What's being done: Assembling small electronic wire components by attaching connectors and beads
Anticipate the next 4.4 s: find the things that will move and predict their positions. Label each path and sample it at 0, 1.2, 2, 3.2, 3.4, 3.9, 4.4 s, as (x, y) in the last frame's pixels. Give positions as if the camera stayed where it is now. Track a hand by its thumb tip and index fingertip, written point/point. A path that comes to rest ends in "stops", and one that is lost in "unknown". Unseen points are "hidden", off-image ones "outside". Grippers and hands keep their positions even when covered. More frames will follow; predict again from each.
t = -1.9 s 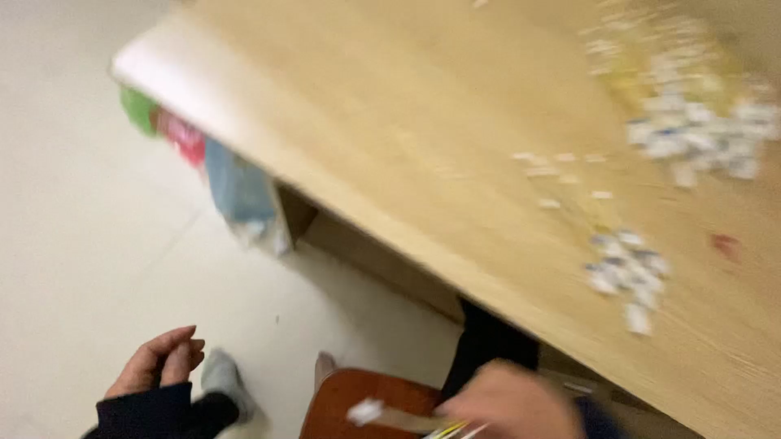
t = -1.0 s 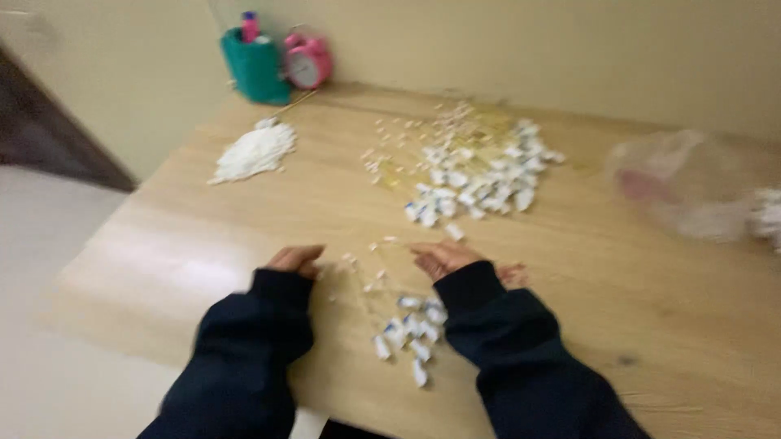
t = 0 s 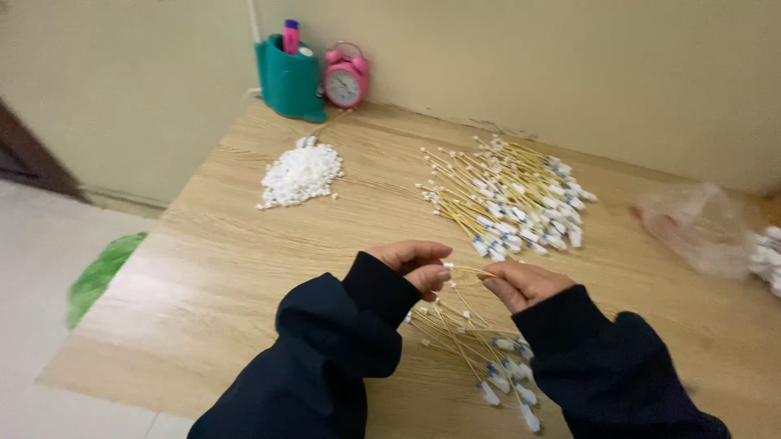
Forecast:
yellow wire with white connectors: (476, 271) (527, 264) (536, 296) (540, 314) (539, 315) (538, 317) (535, 308)
left hand: (449, 275)/(446, 253) (494, 252)/(492, 245) (509, 269)/(508, 264) (515, 276)/(513, 280) (512, 274)/(512, 278) (511, 275)/(512, 278) (507, 269)/(504, 256)
right hand: (486, 276)/(480, 273) (578, 328)/(581, 328) (532, 266)/(543, 245) (514, 278)/(510, 267) (527, 282)/(512, 277) (530, 286)/(514, 287) (531, 285)/(525, 274)

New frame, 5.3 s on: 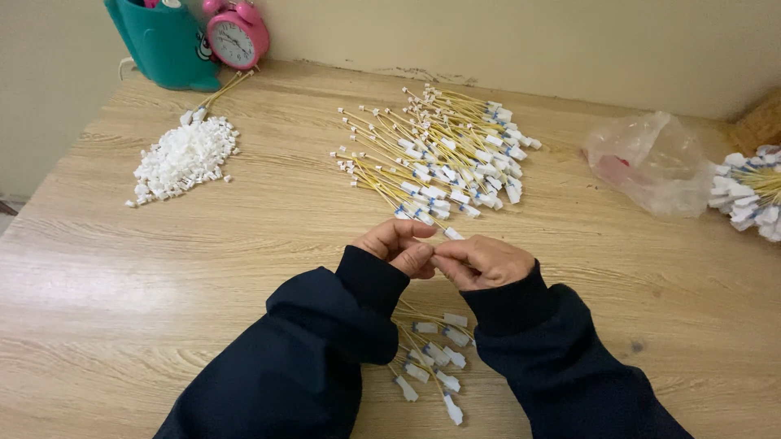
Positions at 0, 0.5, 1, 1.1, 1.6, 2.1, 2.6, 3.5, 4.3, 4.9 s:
yellow wire with white connectors: (456, 284) (454, 278) (449, 260) (434, 232) (353, 205) stops
yellow wire with white connectors: hidden hidden hidden hidden (406, 305) (420, 289) (429, 304) (484, 274) (451, 257) (450, 268)
left hand: (428, 247)/(429, 232) (428, 251)/(428, 228) (428, 251)/(430, 225) (411, 236)/(412, 211) (326, 190)/(316, 175) (389, 224)/(387, 201) (420, 272)/(428, 253) (430, 280)/(434, 261) (409, 249)/(411, 239) (410, 244)/(405, 240)
right hand: (435, 260)/(429, 263) (443, 260)/(444, 245) (438, 254)/(436, 242) (445, 248)/(443, 227) (444, 306)/(444, 296) (437, 324)/(443, 316) (471, 336)/(462, 309) (531, 303)/(530, 287) (553, 287)/(554, 273) (537, 289)/(531, 279)

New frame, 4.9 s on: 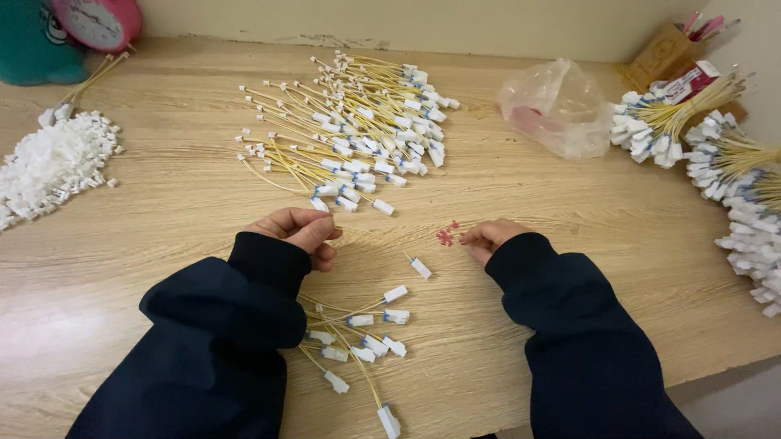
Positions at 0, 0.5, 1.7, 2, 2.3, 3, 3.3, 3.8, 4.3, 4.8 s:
yellow wire with white connectors: (378, 239) (379, 242) (391, 271) (386, 277) (383, 271) (386, 273) (386, 272) (384, 272) (380, 271) (386, 278)
left hand: (332, 222)/(328, 219) (334, 223)/(331, 220) (350, 231)/(355, 226) (349, 228)/(355, 230) (348, 233)/(354, 230) (350, 236)/(355, 233) (350, 236)/(355, 233) (351, 235)/(353, 235) (345, 231)/(348, 230) (349, 240)/(352, 236)
right hand: (471, 245)/(464, 237) (465, 252)/(467, 245) (353, 216)/(346, 211) (346, 227)/(340, 224) (347, 230)/(343, 224) (346, 234)/(343, 232) (350, 232)/(348, 231) (346, 235)/(344, 230) (343, 231)/(343, 232) (353, 238)/(340, 233)

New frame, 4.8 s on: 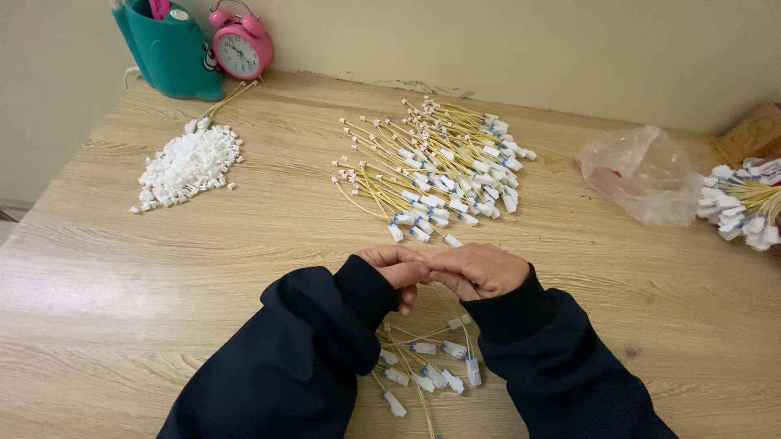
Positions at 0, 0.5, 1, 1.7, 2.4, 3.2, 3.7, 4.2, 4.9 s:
yellow wire with white connectors: (459, 311) (461, 270) (423, 276) (408, 289) stops
left hand: (427, 269)/(428, 266) (417, 249)/(416, 239) (424, 253)/(425, 258) (422, 250)/(421, 263) (421, 250)/(420, 265) (422, 250)/(420, 264) (419, 250)/(417, 264) (424, 255)/(421, 268) (424, 259)/(420, 271)

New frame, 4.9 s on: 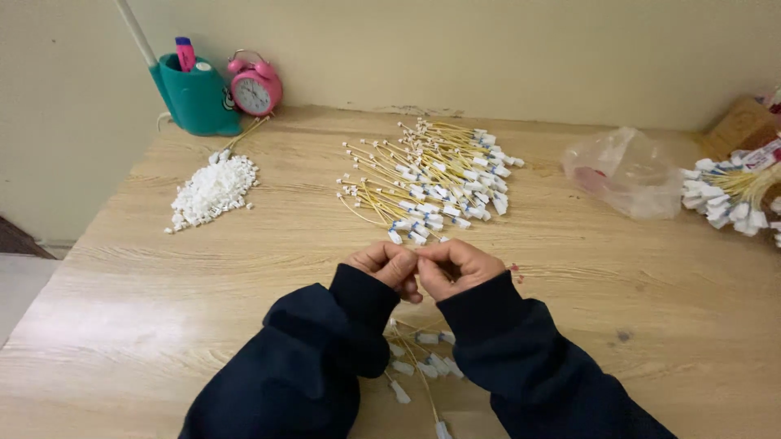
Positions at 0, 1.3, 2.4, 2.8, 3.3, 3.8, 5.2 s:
yellow wire with white connectors: (406, 278) (325, 232) (363, 223) stops
yellow wire with white connectors: hidden (475, 284) (478, 271) (461, 291) (465, 290) (403, 271) (372, 254)
left hand: (418, 255)/(416, 266) (283, 228)/(270, 221) (399, 247)/(401, 231) (404, 266)/(407, 259) (412, 259)/(414, 258) (320, 263)/(317, 251) (395, 292)/(402, 278)
right hand: (419, 263)/(418, 250) (485, 287)/(478, 283) (511, 295)/(504, 290) (502, 310)/(500, 298) (510, 306)/(508, 297) (428, 255)/(439, 239) (484, 361)/(495, 366)

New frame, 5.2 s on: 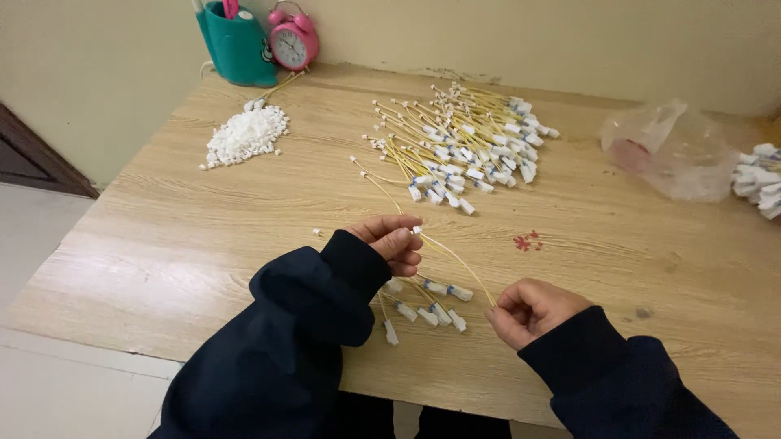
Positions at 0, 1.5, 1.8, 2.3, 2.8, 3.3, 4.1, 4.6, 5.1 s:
yellow wire with white connectors: (389, 196) (385, 170) stops
yellow wire with white connectors: (464, 263) (432, 247) (430, 245) (438, 245) (430, 239) (436, 237) (436, 238) (443, 241) (423, 256)
left hand: (408, 235)/(417, 224) (395, 233)/(398, 230) (383, 222)/(388, 225) (392, 229)/(396, 226) (384, 231)/(390, 225) (392, 231)/(397, 227) (392, 233)/(397, 228) (397, 237)/(402, 231) (407, 232)/(413, 233)
right hand: (490, 313)/(502, 318) (418, 196)/(424, 192) (509, 178)/(505, 168) (553, 260)/(556, 244) (557, 252)/(548, 250) (553, 253)/(541, 245) (534, 257)/(537, 254) (531, 244)/(534, 245) (419, 218)/(417, 228)

